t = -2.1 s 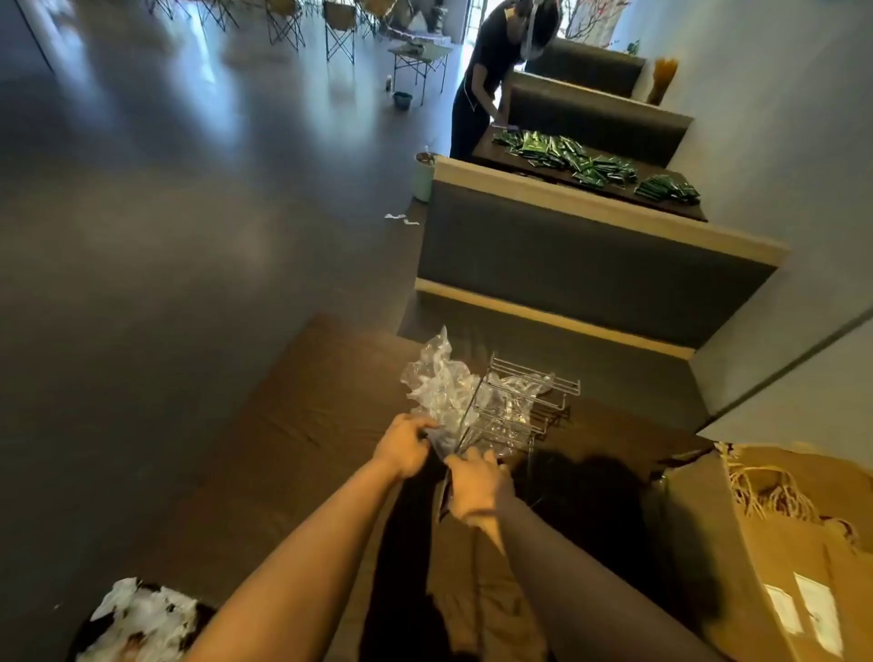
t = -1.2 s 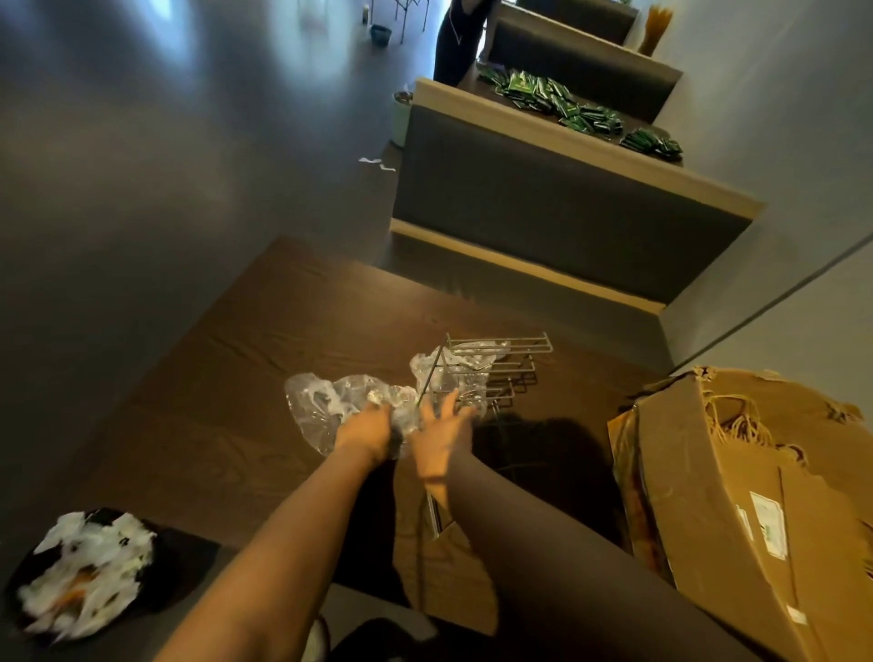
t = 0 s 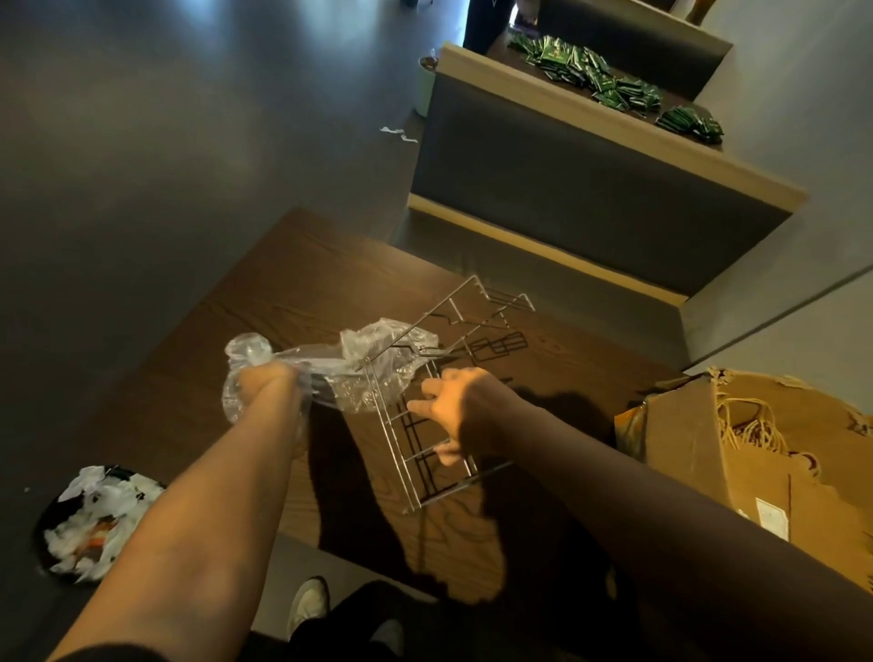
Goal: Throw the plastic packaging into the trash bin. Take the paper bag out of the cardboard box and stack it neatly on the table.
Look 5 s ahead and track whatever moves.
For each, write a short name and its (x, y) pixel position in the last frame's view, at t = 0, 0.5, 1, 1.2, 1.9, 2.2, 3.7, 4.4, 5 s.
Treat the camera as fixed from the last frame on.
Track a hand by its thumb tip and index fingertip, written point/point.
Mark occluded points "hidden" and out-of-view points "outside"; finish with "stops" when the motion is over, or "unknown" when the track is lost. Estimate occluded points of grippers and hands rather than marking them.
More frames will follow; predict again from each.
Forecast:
clear plastic packaging: (325, 371) (311, 323) (331, 311) (306, 304) (171, 360) (61, 459) (40, 531) (62, 529) (81, 527)
metal wire rack: (447, 389) (472, 370) (452, 353) (452, 353) (452, 353) (452, 353) (452, 353) (452, 353) (457, 382)
left hand: (287, 369)/(271, 371) (250, 338)/(241, 329) (247, 329)/(259, 325) (283, 296)/(307, 297) (88, 338)/(117, 343) (38, 441)/(53, 423) (20, 569)/(33, 559) outside (419, 371)/(434, 374)
right hand: (434, 449)/(410, 398) (423, 433)/(427, 396) (342, 347)/(366, 311) (277, 329)/(324, 267) (169, 340)/(163, 337) (61, 457)/(51, 440) (61, 539)/(63, 523) outside (496, 414)/(508, 390)

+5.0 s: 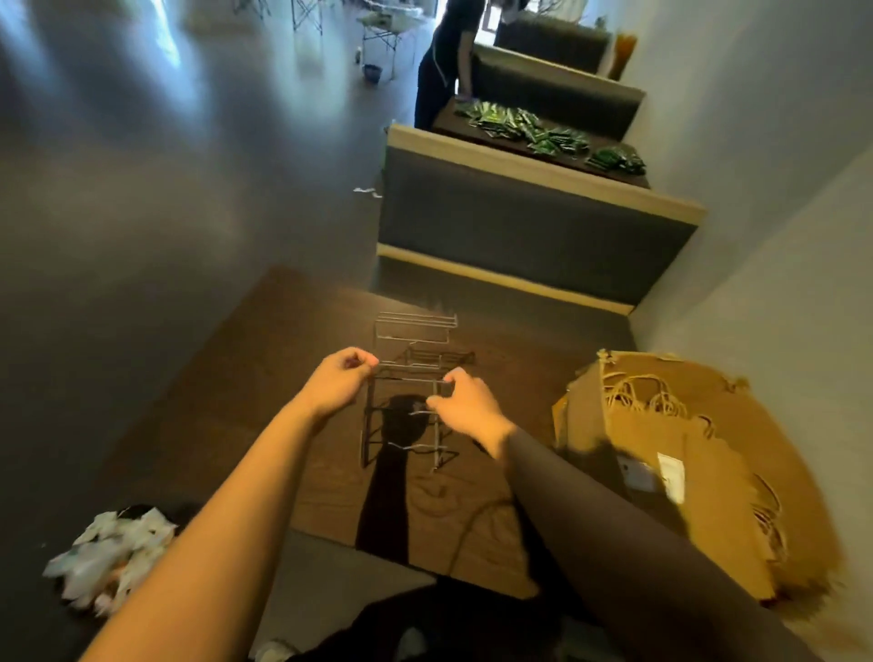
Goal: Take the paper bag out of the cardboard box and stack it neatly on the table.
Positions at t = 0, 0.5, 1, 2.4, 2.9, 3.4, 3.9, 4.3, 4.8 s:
metal wire rack: (411, 385) (396, 374) (395, 373) (395, 373) (395, 373) (395, 373) (395, 373) (395, 373) (391, 366)
narrow brown paper bag: hidden (642, 472) (642, 472) (660, 482) (663, 452) (578, 414) (541, 419) (477, 408) (412, 464)
wide brown paper bag: hidden hidden hidden hidden (766, 501) (766, 501) (745, 452) (702, 411) (511, 386)
left hand: (367, 369)/(377, 369) (415, 439)/(415, 433) (503, 416)/(509, 421) (631, 518)/(615, 487) (655, 433)/(624, 414) (569, 429)/(555, 389) (536, 424)/(510, 388) (474, 405)/(459, 409) (412, 452)/(404, 441)
right hand: (430, 398)/(442, 381) (415, 462)/(422, 429) (598, 466)/(607, 447) (667, 489)/(678, 476) (682, 467)/(672, 446) (629, 567)/(649, 484) (720, 460)/(711, 464) (665, 361)/(657, 333) (540, 382)/(533, 365)

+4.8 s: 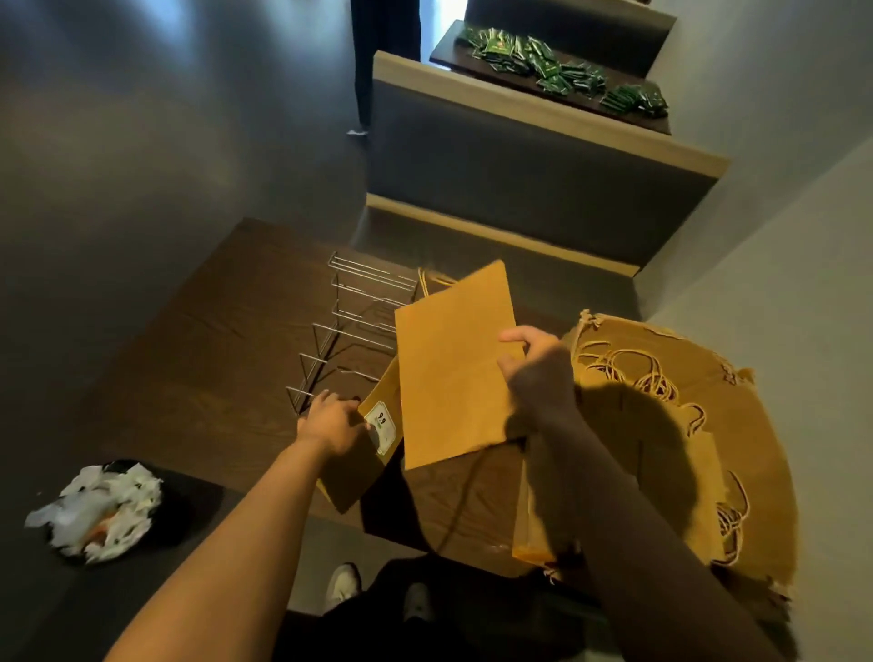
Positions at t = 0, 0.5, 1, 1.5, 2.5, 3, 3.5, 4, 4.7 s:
metal wire rack: (352, 332) (307, 328) (243, 302) (238, 312) stops
narrow brown paper bag: (371, 437) (351, 399) (272, 367) (343, 372) (490, 439) (504, 463) stops
wide brown paper bag: (457, 366) (462, 359) (371, 380) (399, 393) (325, 400) stops
wide brown paper bag: (641, 478) (641, 478) (641, 478) (641, 478) (641, 478) (641, 478) (641, 478) (659, 457) (618, 407)
left hand: (370, 424)/(364, 412) (321, 410)/(316, 388) (253, 386)/(242, 373) (327, 379)/(326, 372) (363, 480)/(358, 435) (443, 414)/(438, 420) (581, 412)/(587, 416) (574, 390)/(573, 393) (570, 398)/(578, 378)
right hand: (502, 356)/(497, 338) (472, 368)/(474, 346) (348, 390)/(355, 361) (387, 470)/(388, 443) (458, 503)/(450, 459) (519, 378)/(510, 375) (618, 510)/(617, 430) (680, 414)/(673, 391) (654, 402)/(635, 399)

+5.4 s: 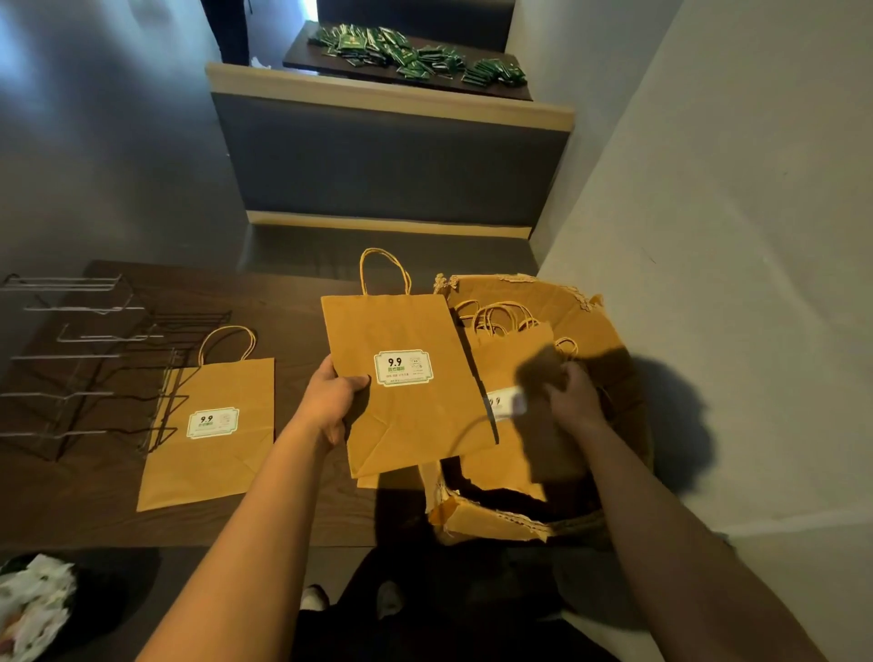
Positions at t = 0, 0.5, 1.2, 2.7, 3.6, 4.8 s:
wide brown paper bag: (406, 382) (393, 390) (410, 401) (399, 389) (306, 354) (232, 428)
wide brown paper bag: (525, 403) (493, 323) (406, 396) hidden hidden hidden
left hand: (363, 381)/(360, 356) (354, 386)/(350, 363) (360, 402)/(359, 386) (356, 393)/(359, 375) (253, 417)/(254, 408) (178, 478)/(154, 469)
right hand: (547, 386)/(556, 368) (533, 315)/(541, 311) (531, 406)/(570, 399) (338, 404)/(348, 362) (348, 354)/(356, 324) (268, 448)/(290, 431)

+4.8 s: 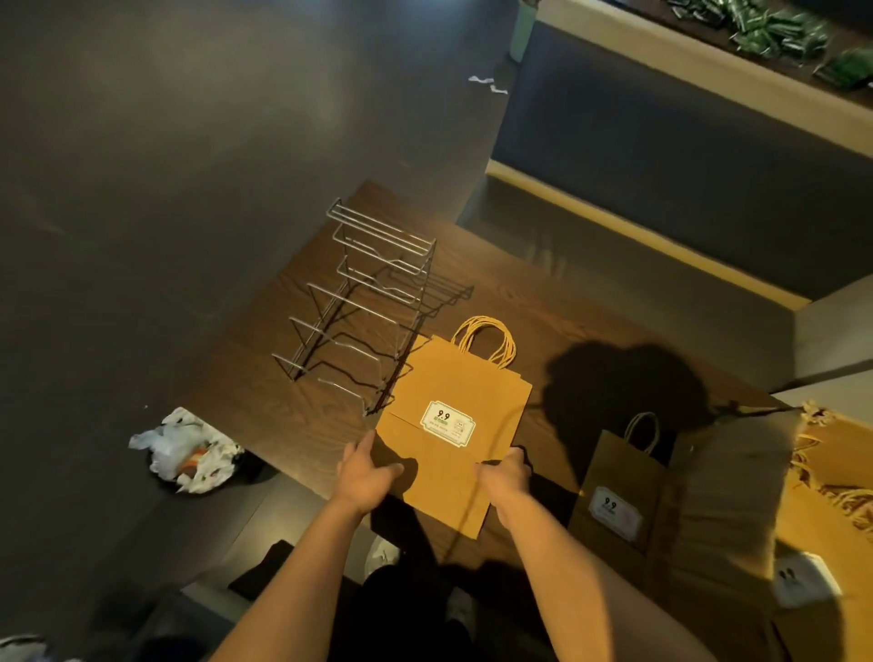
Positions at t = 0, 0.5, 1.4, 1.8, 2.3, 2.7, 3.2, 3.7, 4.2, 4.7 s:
narrow brown paper bag: (812, 573) (812, 573) (812, 573) (812, 573) outside outside (785, 516) (809, 511) outside (808, 525)
narrow brown paper bag: hidden hidden hidden hidden hidden hidden (774, 610) outside outside hidden
left hand: (400, 469)/(372, 435) (405, 468)/(392, 435) (723, 489)/(732, 474) (856, 579)/(854, 558) outside (850, 549)/outside (783, 518)/(780, 479) (811, 526)/(776, 421) outside (802, 529)/(756, 442)
right hand: (477, 470)/(498, 458) (494, 472)/(515, 461) (858, 528)/(836, 521) (735, 636)/(794, 567) outside outside (758, 625)/(754, 584) outside outside (820, 599)/(863, 619)

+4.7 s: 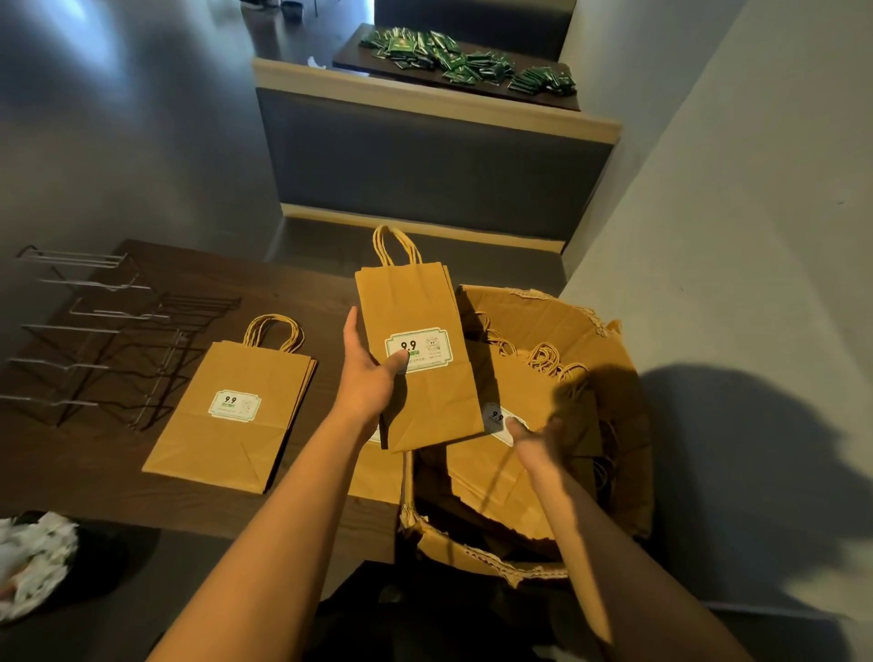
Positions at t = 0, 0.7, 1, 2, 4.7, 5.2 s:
narrow brown paper bag: (419, 355) (399, 370) (394, 368) (371, 375) (443, 397) (416, 387)
narrow brown paper bag: (507, 416) (493, 396) (539, 344) (376, 377) hidden hidden
left hand: (404, 356)/(365, 311) (380, 370)/(367, 350) (373, 365)/(365, 347) (363, 382)/(348, 355) (403, 350)/(422, 364) (400, 366)/(401, 356)
right hand: (504, 419)/(549, 424) (482, 412)/(491, 402) (542, 355)/(533, 336) (477, 412)/(512, 411) unknown

